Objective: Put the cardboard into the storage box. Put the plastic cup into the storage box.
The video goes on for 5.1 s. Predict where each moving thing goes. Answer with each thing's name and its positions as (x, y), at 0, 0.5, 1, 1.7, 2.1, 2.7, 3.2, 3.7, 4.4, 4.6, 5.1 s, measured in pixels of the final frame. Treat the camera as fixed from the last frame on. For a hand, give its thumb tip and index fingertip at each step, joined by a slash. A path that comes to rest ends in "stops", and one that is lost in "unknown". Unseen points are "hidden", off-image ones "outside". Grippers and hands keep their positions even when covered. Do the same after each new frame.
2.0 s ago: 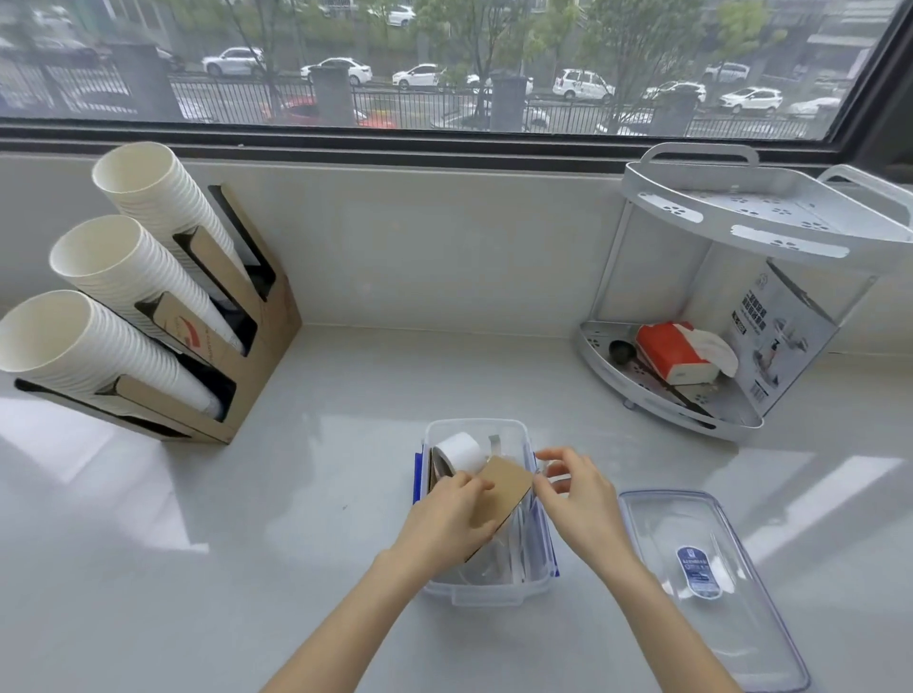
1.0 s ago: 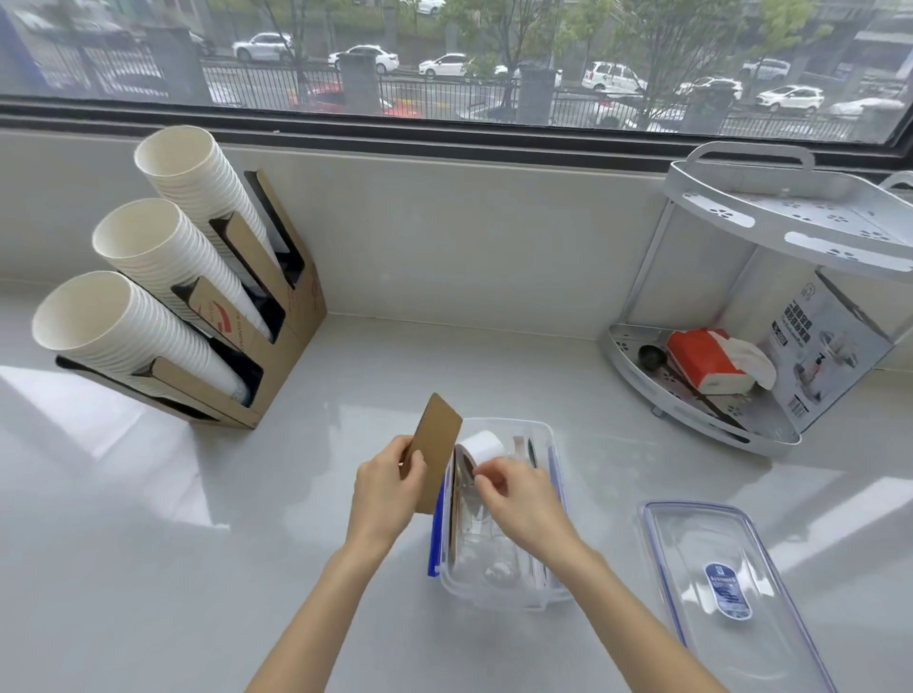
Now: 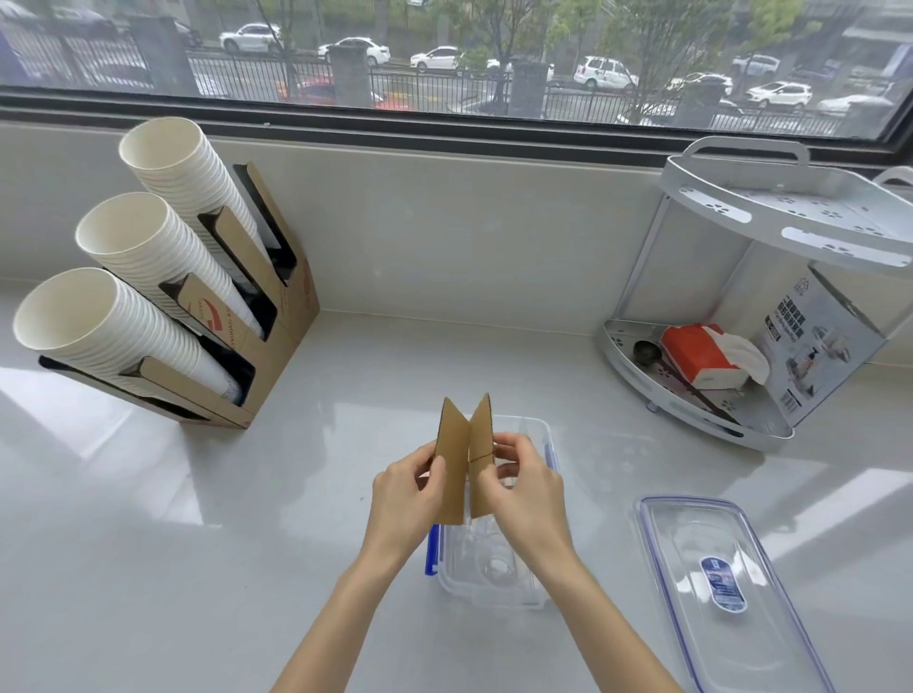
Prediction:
brown cardboard piece: (451, 462) (447, 464) (449, 484) (448, 502) (452, 560) stops
brown cardboard piece: (481, 456) (454, 465) (451, 483) (451, 501) (454, 527) hidden hidden hidden hidden hidden hidden
small clear plastic cup: hidden hidden hidden hidden (478, 516) (483, 513) (482, 482) (485, 481) (466, 480) (464, 481) (484, 495)
small clear plastic cup: hidden hidden hidden (513, 525) (513, 525) (522, 514) (539, 460) (487, 471) (467, 475) (465, 476) (485, 490)
small clear plastic cup: (496, 560) (496, 560) (496, 560) (496, 560) (496, 560) (496, 560) (496, 560) (496, 560) (506, 547) (536, 488) (490, 468)
left hand: (439, 454)/(461, 447) (447, 468)/(451, 449) (455, 491)/(450, 475) (459, 512)/(439, 496) (461, 483)/(454, 464) (482, 497)/(475, 483) (490, 500)/(482, 489) (498, 497)/(484, 441) (477, 495)/(458, 444) (474, 494)/(457, 443) (495, 506)/(477, 451)
right hand: (484, 457)/(480, 433) (439, 498)/(443, 454) (444, 522)/(439, 488) (445, 538)/(445, 505) (529, 505)/(521, 478) (535, 502)/(529, 480) (545, 460)/(548, 436) (486, 492)/(466, 461) (523, 511)/(502, 502) (558, 466)/(538, 460) (514, 446)/(496, 441)

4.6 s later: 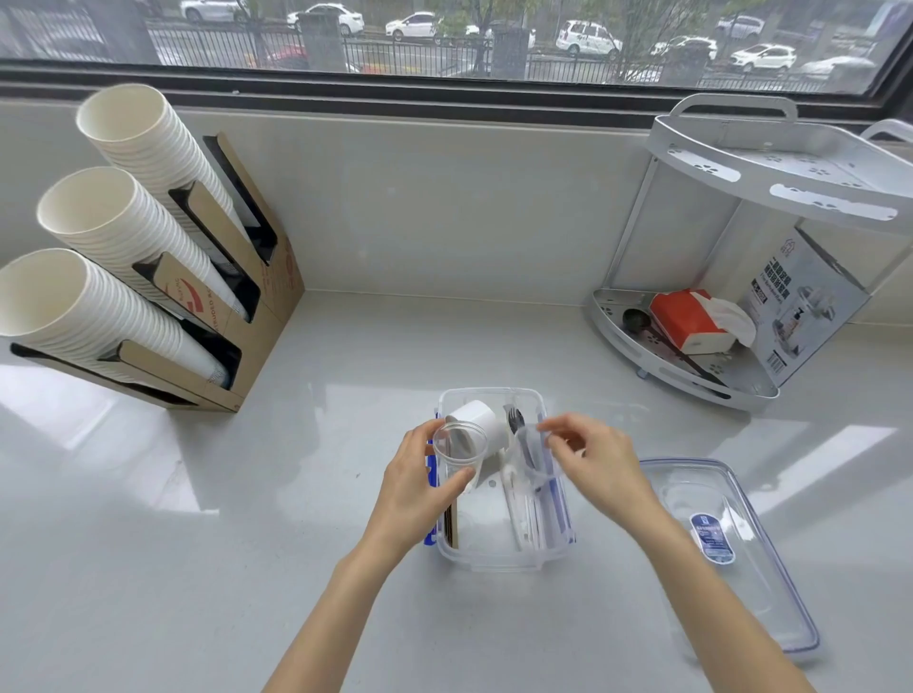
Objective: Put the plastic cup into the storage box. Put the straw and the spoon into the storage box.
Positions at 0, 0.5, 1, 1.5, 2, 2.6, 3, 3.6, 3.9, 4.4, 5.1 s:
small clear plastic cup: (459, 450) (480, 463) (481, 468) (482, 496) (479, 516) stops
small clear plastic cup: (459, 446) (480, 459) (481, 463) hidden hidden hidden hidden hidden hidden hidden hidden
small clear plastic cup: (531, 454) (484, 437) (481, 458) hidden hidden hidden hidden hidden hidden hidden hidden
white tape roll: (475, 423) (475, 423) (475, 423) (475, 423) (475, 423) (477, 408) (478, 402) (477, 415) (478, 418) (472, 421) (470, 423)
bunch of white wrapped straws: (521, 500) (521, 500) (521, 500) (521, 500) (521, 500) (521, 500) (521, 500) (521, 500) (521, 500) (511, 477) (507, 471)
left hand: (469, 463)/(450, 414) (490, 473)/(470, 422) (496, 470)/(472, 425) (479, 463)/(481, 459) (479, 482)/(476, 468) (475, 445)/(451, 393) (476, 449)/(464, 396) (481, 446)/(474, 395) (480, 446)/(473, 399) stops
right hand: (552, 432)/(531, 428) (507, 415)/(489, 410) (496, 461)/(486, 451) (486, 476)/(477, 472) (478, 491)/(470, 477) (477, 433)/(489, 407) (473, 430)/(489, 402) (492, 425)/(497, 425) (492, 428)/(494, 422) (502, 471)/(524, 432) (497, 473)/(513, 441)

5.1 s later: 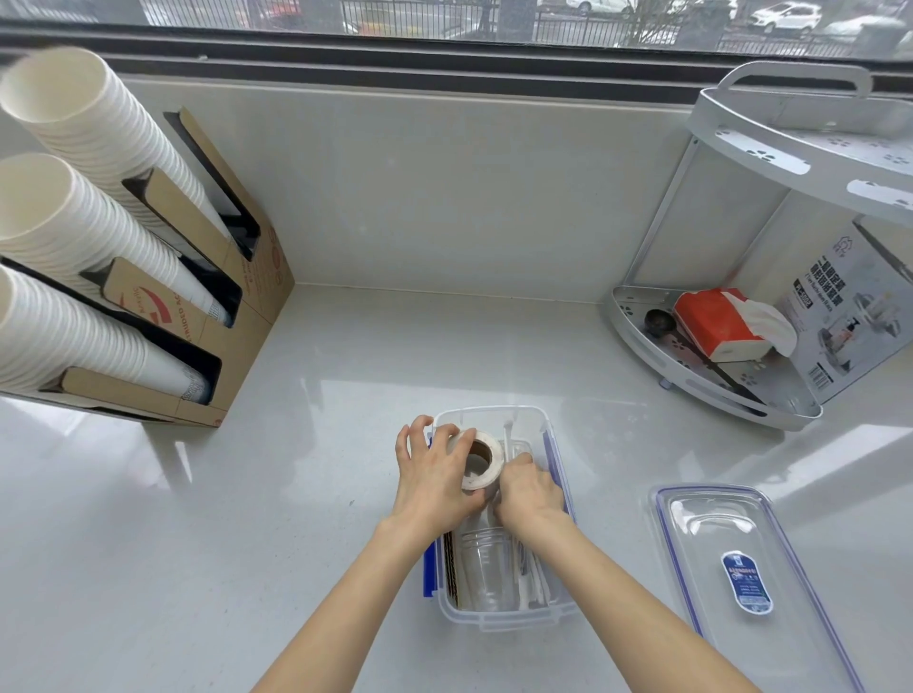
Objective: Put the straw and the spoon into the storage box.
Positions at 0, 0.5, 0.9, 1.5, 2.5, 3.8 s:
bunch of white wrapped straws: (519, 514) (530, 488) (539, 472) (497, 476) (539, 498) (492, 481)
black wrapped plastic spoon: hidden hidden (550, 501) (537, 509) (565, 528) (564, 533)
left hand: (489, 479)/(473, 422) (487, 472)/(470, 420) (547, 479)/(558, 473) (510, 482)/(532, 498) (525, 477)/(565, 519) (511, 462)/(545, 463)
right hand: (506, 501)/(524, 463) (522, 454)/(534, 433) (519, 455)/(535, 447) (551, 445)/(532, 432) (534, 427)/(525, 438) (532, 437)/(521, 439)

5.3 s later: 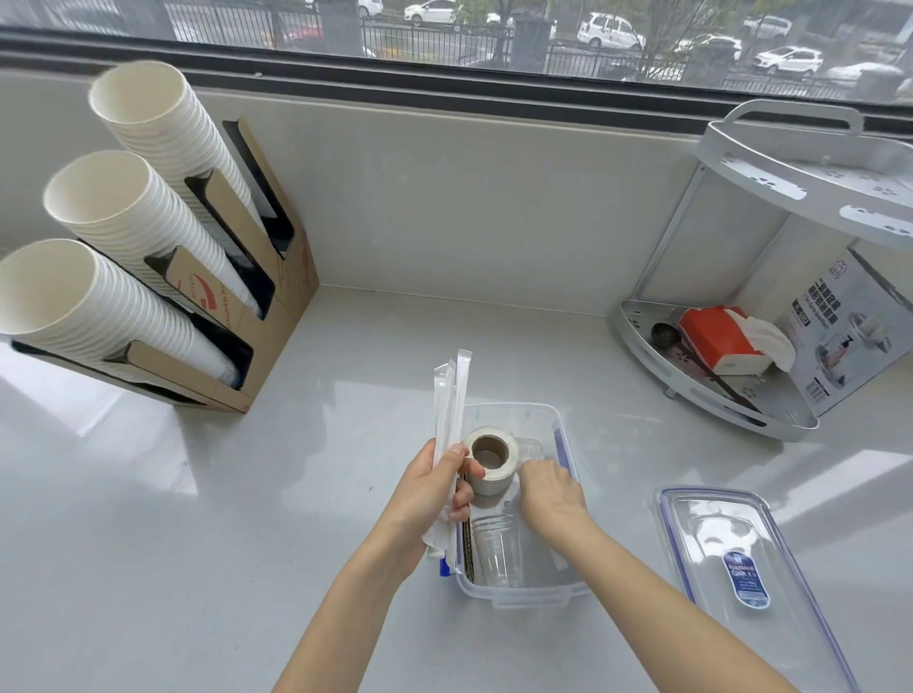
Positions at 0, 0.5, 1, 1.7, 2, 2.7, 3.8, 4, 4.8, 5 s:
bunch of white wrapped straws: (448, 450) (465, 448) (521, 454) (562, 488) (562, 505) (556, 500) (549, 537) stops
white plastic spoon: hidden (568, 487) (570, 464) (593, 482) (601, 499) (615, 515) (594, 486) (583, 482) (491, 462) (487, 464)
black wrapped plastic spoon: hidden (578, 488) (592, 489) (619, 499) (624, 507) (630, 510) (608, 505) (595, 504) (554, 497) (541, 508)
left hand: (462, 445)/(473, 454) (481, 439)/(500, 453) (534, 446)/(551, 456) (601, 471)/(607, 488) (599, 488)/(606, 509) (563, 484)/(578, 489) (594, 475)/(584, 460) (595, 503)/(593, 485) (496, 472)/(505, 463) (492, 473)/(499, 461)
right hand: (535, 490)/(530, 472) (538, 449)/(540, 462) (544, 425)/(536, 425) (575, 447)/(569, 423) (579, 446)/(575, 432) (609, 436)/(605, 423) (608, 436)/(585, 422) (597, 437)/(579, 418) (541, 436)/(530, 425) (532, 459)/(527, 443)

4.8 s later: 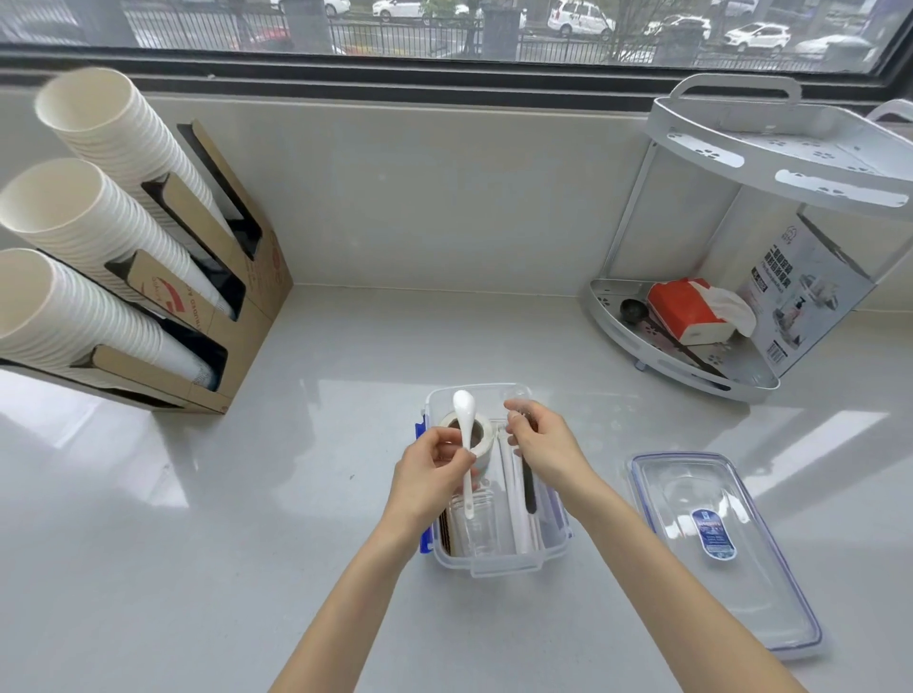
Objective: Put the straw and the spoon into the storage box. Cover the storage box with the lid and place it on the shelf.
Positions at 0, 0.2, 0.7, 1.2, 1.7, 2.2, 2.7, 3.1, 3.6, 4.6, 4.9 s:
clear lid with blue rim: (719, 546) (719, 546) (719, 546) (719, 546) (719, 546) (719, 546) (719, 546) (719, 546) (719, 546) (713, 521) (665, 473)
white plastic spoon: (466, 443) (462, 445) (470, 446) (512, 464) (498, 486) (506, 504) stops
black wrapped plastic spoon: (528, 472) (518, 483) (519, 496) (512, 504) stops
left hand: (465, 449)/(472, 439) (461, 450)/(467, 438) (471, 453)/(473, 438) (506, 474)/(520, 463) (447, 444)/(457, 431) (443, 470)/(427, 440) (447, 476)/(437, 443) (456, 494)/(444, 459) (580, 481)/(586, 447) (687, 520)/(651, 467) (624, 473)/(602, 420)
right hand: (510, 413)/(500, 403) (502, 435)/(499, 422) (511, 441)/(507, 452) (512, 446)/(510, 414) (515, 466)/(510, 442) (523, 445)/(518, 415) (560, 478)/(553, 435) (564, 491)/(562, 451) (686, 490)/(680, 467) (759, 537)/(766, 546) (710, 492)/(709, 496)

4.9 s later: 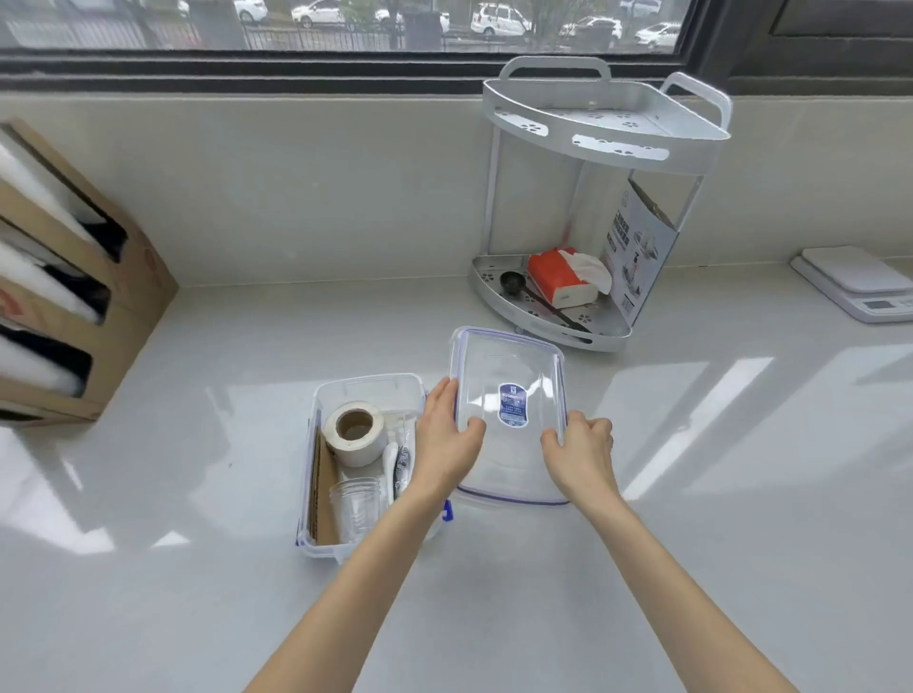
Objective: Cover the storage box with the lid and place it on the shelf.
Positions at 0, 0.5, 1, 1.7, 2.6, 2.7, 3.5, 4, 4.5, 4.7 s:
clear storage box with blue clips: (371, 469) (371, 469) (371, 469) (382, 475) (378, 478) (380, 479) (388, 467) (452, 342) (553, 173) (589, 108)
clear lid with blue rim: (511, 414) (377, 445) (371, 453) (375, 452) (371, 451) (373, 452) (380, 435) (437, 300) (540, 105) (584, 35)
white tape roll: (355, 432) (355, 432) (355, 432) (355, 432) (355, 432) (355, 432) (365, 416) (404, 294) hidden hidden
left hand: (465, 416)/(451, 374) (317, 464)/(328, 427) (314, 473)/(308, 432) (323, 471)/(301, 470) (317, 469)/(298, 452) (314, 470)/(301, 452) (331, 461)/(321, 445) (385, 331)/(395, 331) (478, 143)/(490, 140) (522, 68)/(530, 72)
right hand: (552, 426)/(556, 432) (436, 447)/(440, 432) (423, 453)/(436, 428) (424, 452)/(429, 454) (429, 449)/(433, 459) (428, 450)/(435, 458) (429, 440)/(426, 426) (510, 286)/(515, 273) (620, 81)/(613, 96) (665, 10)/(656, 24)

